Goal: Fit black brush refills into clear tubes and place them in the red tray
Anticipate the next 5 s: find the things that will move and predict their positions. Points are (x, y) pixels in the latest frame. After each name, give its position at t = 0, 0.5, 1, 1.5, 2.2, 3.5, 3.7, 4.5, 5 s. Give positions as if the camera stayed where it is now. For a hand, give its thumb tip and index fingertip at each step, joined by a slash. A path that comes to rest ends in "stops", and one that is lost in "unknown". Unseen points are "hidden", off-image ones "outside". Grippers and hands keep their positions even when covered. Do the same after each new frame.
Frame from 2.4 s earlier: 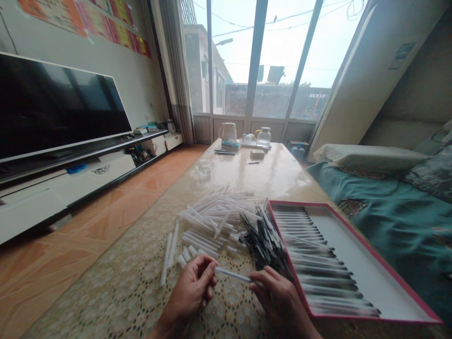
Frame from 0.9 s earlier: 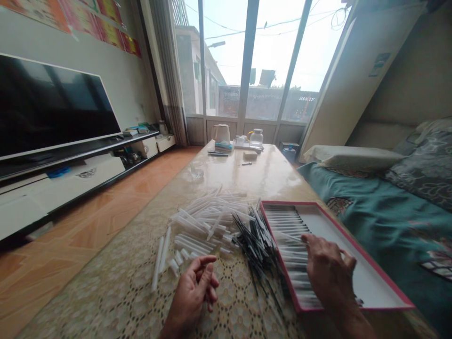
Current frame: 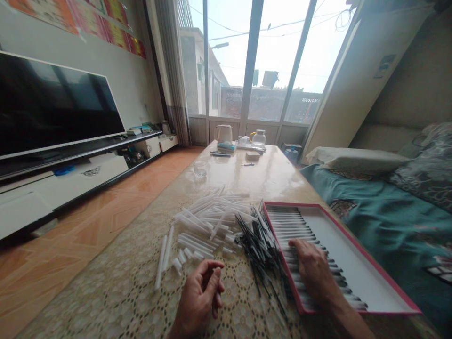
clear plastic tube: hidden hidden hidden hidden hidden (225, 227) (223, 259) (209, 266) (195, 259)
thin black refill: hidden hidden hidden hidden hidden hidden (256, 264) (255, 260) (234, 286)
left hand: (223, 268)/(225, 270) (230, 286)/(233, 288) (229, 287)/(235, 288) (227, 286)/(233, 288) (225, 294)/(230, 296) (222, 236)/(223, 234) (227, 260)/(231, 252) (213, 251)/(210, 247) (194, 249)/(195, 252)
right hand: (301, 252)/(289, 245) (282, 260)/(272, 252) (256, 292)/(254, 306) (249, 300)/(248, 312) (243, 305)/(240, 318) (248, 285)/(241, 288) (264, 263)/(258, 264) (258, 273)/(255, 280) (245, 296)/(243, 301)

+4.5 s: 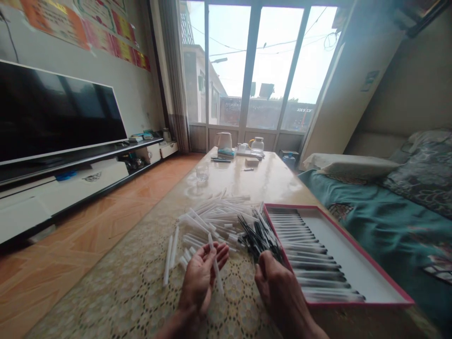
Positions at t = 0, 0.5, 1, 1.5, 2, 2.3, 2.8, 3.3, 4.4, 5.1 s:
clear plastic tube: (215, 262) (201, 256) (230, 264) (215, 255) (216, 257) (216, 257) (217, 257) (218, 256) (223, 258) (223, 259)
thin black refill: (258, 256) (239, 279) (246, 277) hidden hidden hidden hidden hidden hidden hidden
left hand: (218, 248)/(216, 244) (200, 246)/(201, 248) (239, 263)/(238, 267) (215, 253)/(218, 254) (218, 254)/(219, 257) (219, 253)/(219, 256) (221, 252)/(221, 256) (223, 252)/(222, 256) (230, 254)/(230, 258) (229, 256)/(228, 260)
right hand: (261, 268)/(258, 274) (250, 288)/(248, 293) (253, 275)/(253, 274) (261, 262)/(259, 273) (261, 249)/(252, 249) (256, 242)/(249, 245) (251, 268)/(254, 272) (251, 268)/(252, 272) (248, 271)/(249, 271) (250, 268)/(249, 268)

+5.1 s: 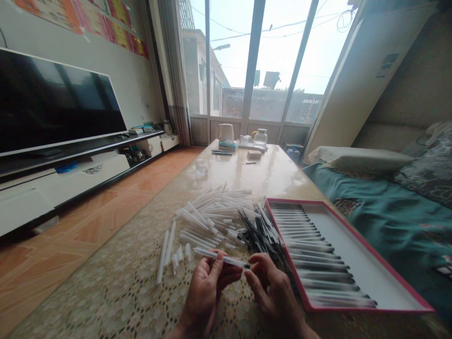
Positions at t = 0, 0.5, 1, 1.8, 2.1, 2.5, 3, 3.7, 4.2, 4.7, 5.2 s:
clear plastic tube: (220, 258) (222, 259) (224, 256) (224, 255) (224, 255) (224, 256) (225, 258) (232, 257) (241, 261) (245, 255) (248, 248)
left hand: (227, 255)/(226, 258) (227, 256)/(226, 255) (222, 253)/(222, 253) (224, 252)/(222, 251) (223, 252)/(222, 252) (224, 252)/(222, 251) (226, 254)/(225, 253) (233, 255)/(232, 253) (239, 256)/(238, 257) (223, 262)/(236, 246) (223, 266)/(237, 253)
right hand: (250, 269)/(248, 268) (253, 268)/(252, 278) (256, 264)/(255, 271) (256, 264)/(254, 274) (257, 263)/(254, 272) (257, 263)/(253, 272) (259, 263)/(256, 285) (253, 265)/(248, 259) (250, 267)/(244, 262) (255, 267)/(247, 261) (264, 264)/(257, 264)

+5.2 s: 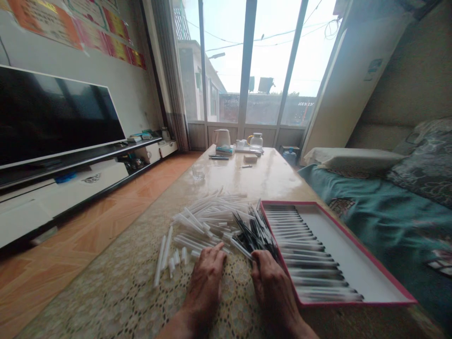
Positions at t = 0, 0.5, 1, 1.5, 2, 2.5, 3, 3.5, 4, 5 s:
clear plastic tube: (242, 250) (242, 251) (238, 258) (234, 264) (236, 265) (238, 269) (276, 236) hidden hidden hidden
short clear cap: hidden (226, 260) (213, 249) (212, 258) (219, 263) (223, 266) (262, 230) hidden hidden hidden
left hand: (219, 268)/(232, 255) (222, 264)/(229, 264) (209, 247)/(214, 246) (217, 251)/(215, 264) (226, 260)/(223, 264) (231, 267)/(231, 268) (223, 253)/(221, 246) (222, 253)/(220, 249) (195, 246)/(194, 245) (223, 255)/(224, 249)
right hand: (257, 264)/(251, 265) (255, 262)/(248, 261) (251, 270)/(242, 260) (252, 275)/(240, 269) (248, 268)/(242, 264) (250, 272)/(245, 276) (278, 244)/(270, 237) (307, 233)/(300, 237) (275, 232)/(271, 235) (252, 242)/(249, 245)

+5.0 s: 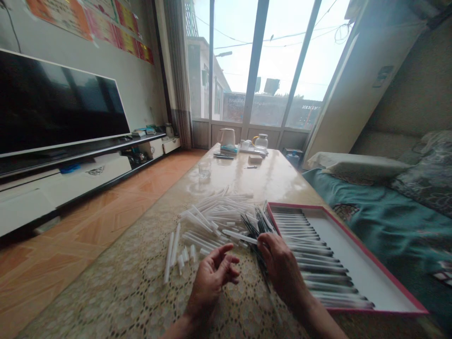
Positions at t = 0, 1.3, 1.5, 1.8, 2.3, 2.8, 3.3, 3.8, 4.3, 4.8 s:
clear plastic tube: (242, 237) (202, 249) (208, 249) (223, 253) (214, 252) (214, 252) (221, 254) (220, 253) (223, 255) (223, 255)
left hand: (234, 255)/(234, 249) (200, 242)/(203, 246) (211, 243)/(212, 249) (222, 251)/(221, 253) (215, 247)/(216, 252) (216, 247)/(216, 252) (224, 249)/(222, 252) (223, 250)/(221, 253) (227, 250)/(225, 253) (227, 251)/(226, 255)
right hand: (262, 243)/(259, 246) (256, 264)/(253, 267) (255, 263)/(251, 265) (272, 250)/(258, 251) (255, 255)/(251, 249) (254, 256)/(250, 257) (248, 263)/(247, 264) (247, 262)/(247, 264) (248, 258)/(249, 270) (250, 259)/(251, 280)

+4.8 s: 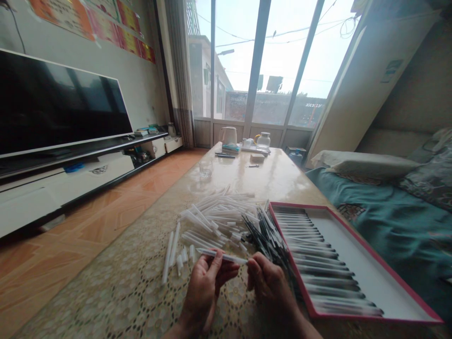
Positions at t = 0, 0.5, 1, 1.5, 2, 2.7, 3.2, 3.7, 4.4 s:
clear plastic tube: (222, 256) (222, 256) (222, 256) (223, 257) (224, 257) (236, 246) (246, 241) (243, 253) (242, 264)
short clear cap: hidden hidden hidden hidden hidden hidden hidden (216, 246) (224, 259)
left hand: (226, 252)/(225, 256) (224, 252)/(223, 256) (224, 252)/(224, 256) (225, 252)/(225, 256) (227, 253)/(227, 255) (223, 250)/(224, 248) (203, 257)/(210, 257) (222, 249)/(222, 248) (231, 253)/(228, 261)
right hand: (250, 260)/(251, 282) (251, 261)/(248, 276) (250, 262)/(248, 271) (250, 260)/(251, 278) (249, 256)/(252, 278) (255, 260)/(249, 260) (260, 256)/(256, 256) (265, 263)/(258, 261) (252, 271)/(252, 276)

